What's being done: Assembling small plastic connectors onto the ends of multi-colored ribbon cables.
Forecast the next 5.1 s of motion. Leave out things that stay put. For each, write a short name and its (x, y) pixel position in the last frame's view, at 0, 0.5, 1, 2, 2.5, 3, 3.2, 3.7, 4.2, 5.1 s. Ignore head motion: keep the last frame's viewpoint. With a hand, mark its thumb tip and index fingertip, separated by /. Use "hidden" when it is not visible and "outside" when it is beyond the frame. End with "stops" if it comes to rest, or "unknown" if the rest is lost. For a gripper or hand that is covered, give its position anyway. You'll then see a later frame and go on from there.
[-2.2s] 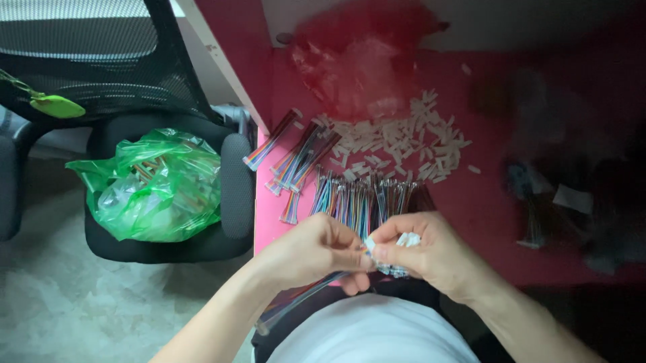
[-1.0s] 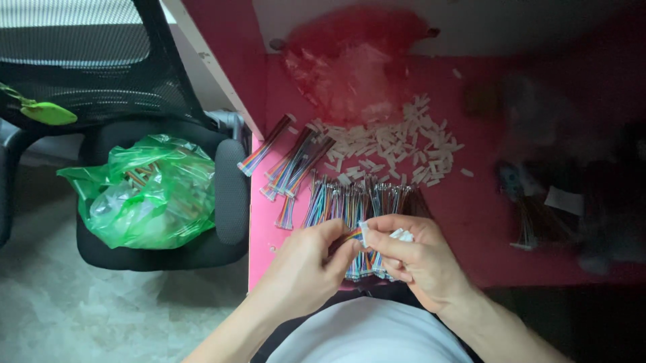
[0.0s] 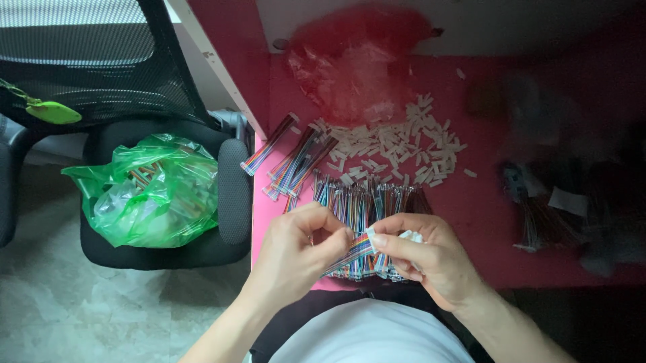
rainbow ribbon cable: (338, 258) (332, 253) (302, 162) (293, 168) stops
rainbow ribbon cable: hidden hidden hidden (342, 220) (351, 202) (341, 257) (345, 262) (344, 265) (345, 266) (338, 267)
handful of white plastic connectors: (411, 239) (409, 236) (424, 226) (419, 288) (404, 262) (422, 251) (419, 247) (421, 256) (419, 255) (409, 252)
left hand: (348, 235)/(337, 240) (354, 236)/(350, 234) (300, 200)/(309, 178) (370, 266)/(394, 250) (370, 246)/(380, 239) (362, 214)/(370, 218) (376, 237)/(378, 245) (370, 239)/(377, 247) (369, 242)/(376, 249) (370, 229)/(380, 238)
right hand: (380, 239)/(372, 237) (379, 236)/(372, 237) (412, 190)/(394, 202) (387, 265)/(373, 264) (373, 262)/(376, 278) (396, 211)/(378, 228) (391, 200)/(398, 239) (390, 207)/(368, 220) (395, 208)/(370, 223) (389, 205)/(366, 213)

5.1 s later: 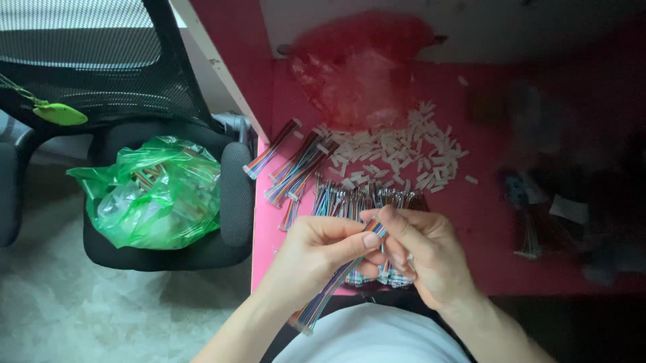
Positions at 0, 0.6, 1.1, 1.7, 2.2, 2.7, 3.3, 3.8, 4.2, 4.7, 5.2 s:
rainbow ribbon cable: (340, 274) (329, 277) (336, 287) (319, 295) (320, 293) (319, 294) (322, 284) (333, 258) (304, 162) (287, 156) (287, 156)
rainbow ribbon cable: (293, 206) (293, 206) (293, 206) (293, 206) (293, 206) (293, 206) (293, 206) (293, 206) (293, 206) (302, 215) (300, 169)
handful of white plastic connectors: (410, 260) (403, 261) (404, 271) (419, 271) (418, 273) (412, 251) (409, 261) (404, 246) (423, 226) (397, 251) (374, 284)
left hand: (371, 237)/(382, 246) (357, 244)/(369, 250) (365, 264)/(375, 269) (362, 272)/(365, 283) (364, 273)/(365, 285) (364, 269)/(362, 282) (355, 269)/(350, 287) (356, 259)/(351, 268) (297, 173)/(293, 161) (298, 234)/(283, 230) (306, 244)/(309, 237)
right hand: (391, 214)/(368, 221) (388, 231)/(374, 228) (387, 240)/(386, 248) (390, 260)/(372, 256) (390, 259)/(373, 258) (380, 258)/(368, 258) (371, 265)/(364, 262) (373, 244)/(367, 244) (414, 187)/(399, 203) (381, 223)/(367, 227) (345, 255)/(330, 271)

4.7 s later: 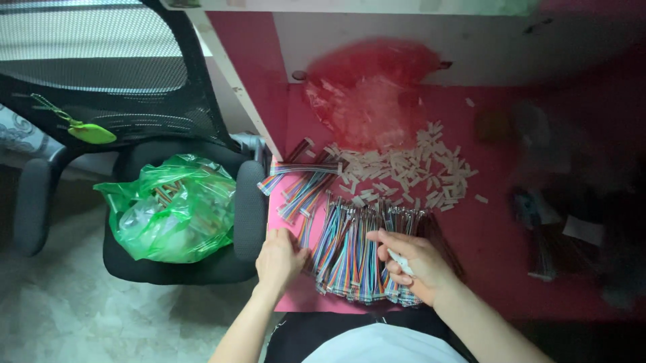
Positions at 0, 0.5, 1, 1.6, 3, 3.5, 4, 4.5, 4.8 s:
rainbow ribbon cable: (306, 227) (300, 184) stops
rainbow ribbon cable: hidden hidden (322, 240) (344, 218) (346, 276) (344, 279) (341, 289) (338, 294) (327, 284)
handful of white plastic connectors: (401, 262) (378, 295) (386, 287) hidden hidden (404, 257) (401, 259) (398, 261) (396, 262)
left hand: (303, 245)/(288, 241) (311, 255)/(314, 248) (315, 259)/(305, 250) (358, 259)/(371, 254) (368, 247)/(375, 257) (365, 250)/(377, 253) (365, 254)/(374, 260) (365, 253)/(374, 261) (354, 244)/(364, 250)
right hand: (384, 235)/(371, 238) (349, 266)/(334, 282) (359, 258)/(345, 272) (357, 270)/(357, 282) (384, 222)/(376, 236) (391, 222)/(363, 241) (375, 229)/(355, 238) (371, 231)/(354, 243) (382, 222)/(355, 222)

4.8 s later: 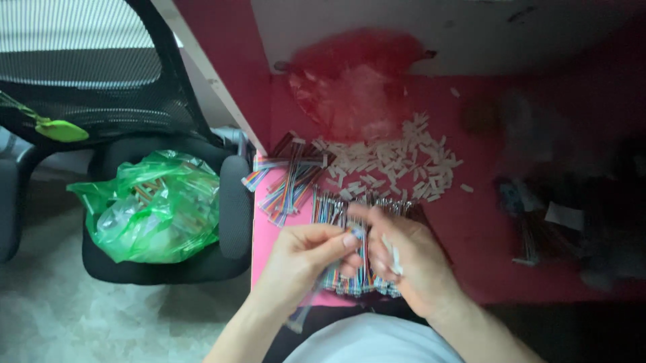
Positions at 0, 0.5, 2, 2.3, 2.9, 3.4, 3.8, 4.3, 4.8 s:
rainbow ribbon cable: (323, 279) (325, 297) (311, 297) (311, 296) (311, 295) (324, 289) (336, 265) (319, 260) (308, 203)
handful of white plastic connectors: (393, 256) (396, 266) (406, 258) (404, 259) (397, 258) (397, 260) (399, 252) (398, 243) (406, 246)
left hand: (351, 239)/(360, 245) (360, 270)/(371, 274) (357, 274)/(357, 287) (356, 277)/(356, 288) (358, 277)/(351, 288) (356, 275)/(354, 292) (354, 265)/(346, 282) (350, 270)/(342, 259) (308, 217)/(312, 205)
right hand: (379, 217)/(351, 217) (373, 241)/(364, 236) (376, 263)/(366, 260) (376, 269)/(369, 266) (364, 265)/(361, 265) (364, 269)/(361, 267) (370, 256)/(366, 254) (373, 244)/(368, 245) (385, 217)/(378, 221)

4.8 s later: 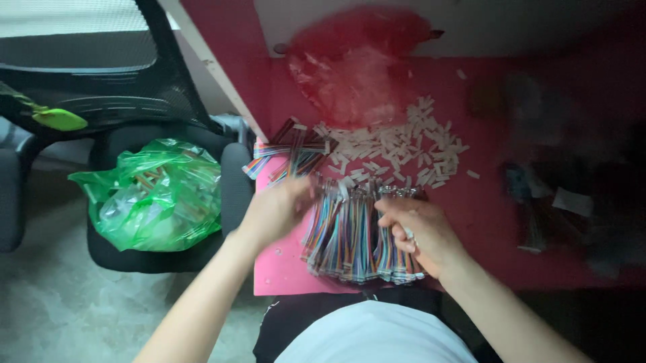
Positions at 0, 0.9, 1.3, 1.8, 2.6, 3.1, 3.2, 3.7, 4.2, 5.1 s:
rainbow ribbon cable: (308, 192) (288, 158) stops
rainbow ribbon cable: hidden (341, 227) (369, 216) (345, 197) (342, 261) (343, 268) (346, 268) (339, 268) (340, 275) (318, 275)
handful of white plastic connectors: (409, 236) (377, 269) (390, 262) (396, 252) (415, 253) (412, 247) (411, 246) (408, 239) (401, 242) (391, 245)
left hand: (310, 207)/(314, 195) (350, 240)/(344, 245) (359, 253)/(338, 195) (365, 243)/(372, 240) (357, 215)/(366, 222) (372, 235)/(381, 241) (370, 231)/(382, 235) (359, 227)/(373, 227) (364, 237)/(374, 245) (345, 232)/(355, 237)
right hand: (388, 206)/(381, 211) (352, 238)/(354, 260) (373, 230)/(369, 248) (368, 255)/(370, 266) (388, 217)/(384, 239) (377, 207)/(362, 225) (382, 203)/(366, 222) (392, 200)/(354, 217) (370, 212)/(350, 222) (389, 216)/(361, 215)

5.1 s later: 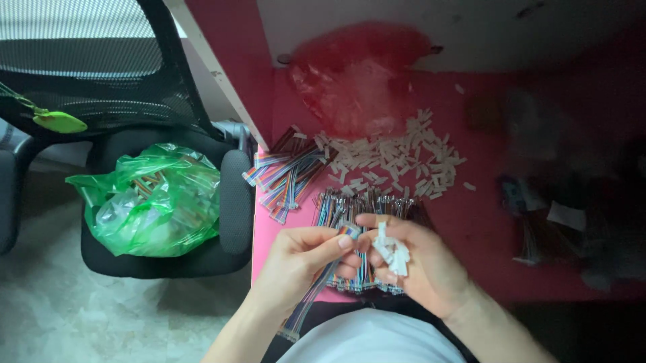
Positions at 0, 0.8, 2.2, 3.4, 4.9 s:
rainbow ribbon cable: (319, 282) (330, 302) (310, 297) (309, 298) (311, 302)
handful of white plastic connectors: (392, 252) hidden (414, 250) stops
left hand: (346, 238)/(355, 244) (364, 275)/(375, 281) (362, 272)/(360, 284) (363, 276)/(362, 286) (367, 273)/(364, 287)
right hand: (389, 223)/(361, 221) (377, 265)/(364, 270) (383, 260)/(372, 258) stops

